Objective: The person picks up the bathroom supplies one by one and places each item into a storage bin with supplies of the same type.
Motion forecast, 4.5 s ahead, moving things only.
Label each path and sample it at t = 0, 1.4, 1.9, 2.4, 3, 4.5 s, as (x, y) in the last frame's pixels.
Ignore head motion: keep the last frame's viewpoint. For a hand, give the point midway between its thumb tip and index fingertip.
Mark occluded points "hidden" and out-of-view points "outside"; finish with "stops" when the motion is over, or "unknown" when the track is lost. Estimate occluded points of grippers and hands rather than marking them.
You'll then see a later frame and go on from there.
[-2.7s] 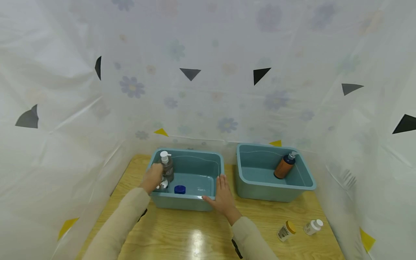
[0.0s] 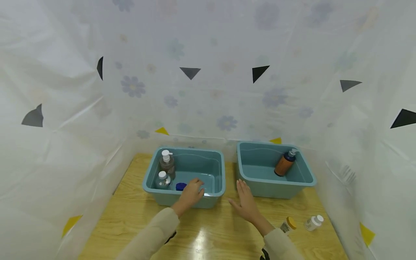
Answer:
left hand: (205, 187) (237, 192) (245, 191) (247, 188) (247, 189) (251, 189)
right hand: (235, 190) (275, 188) (284, 188) (287, 189) (290, 191) (283, 187)

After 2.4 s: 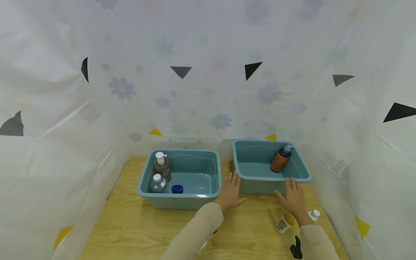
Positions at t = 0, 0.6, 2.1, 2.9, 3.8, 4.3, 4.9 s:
left hand: (244, 187) (244, 188) (248, 188) (249, 190) (248, 193) (248, 196) (249, 198)

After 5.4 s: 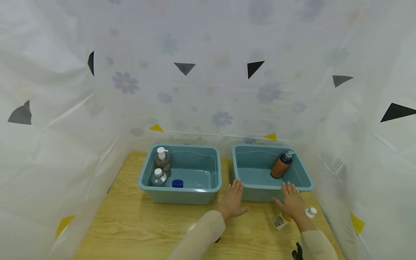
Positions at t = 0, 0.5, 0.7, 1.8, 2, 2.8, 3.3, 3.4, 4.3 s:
right hand: (281, 192) (281, 192) (281, 192) (283, 197) (283, 197) (284, 199) (284, 198) (284, 198) (294, 210)

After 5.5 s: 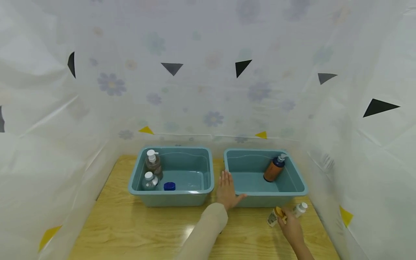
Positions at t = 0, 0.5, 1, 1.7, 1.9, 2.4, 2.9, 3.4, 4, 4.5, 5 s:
white bottle with yellow cap: (275, 217) (275, 216) (274, 217) (276, 221) (278, 220) (280, 210) (282, 201) (283, 185) (270, 178) (262, 181) (258, 181)
right hand: (282, 215) (281, 214) (281, 213) (284, 217) (286, 215) (289, 205) (291, 194) (292, 179) (276, 173) (267, 176) (262, 176)

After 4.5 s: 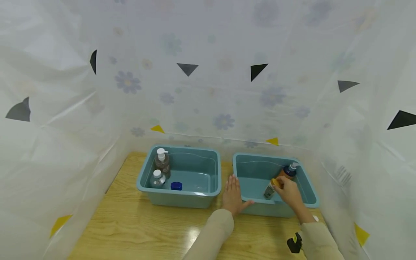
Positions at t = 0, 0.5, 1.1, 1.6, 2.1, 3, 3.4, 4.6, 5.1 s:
white bottle with yellow cap: (272, 188) (267, 188) (261, 187) (260, 189) (245, 188) stops
right hand: (277, 184) (271, 183) (266, 183) (265, 185) (264, 183) (277, 187) (286, 188) (316, 202) (322, 211)

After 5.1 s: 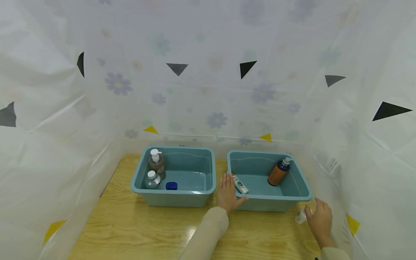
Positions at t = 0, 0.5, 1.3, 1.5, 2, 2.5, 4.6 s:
right hand: (314, 204) (314, 208) (313, 209) (313, 210) (312, 211) (311, 213) unknown

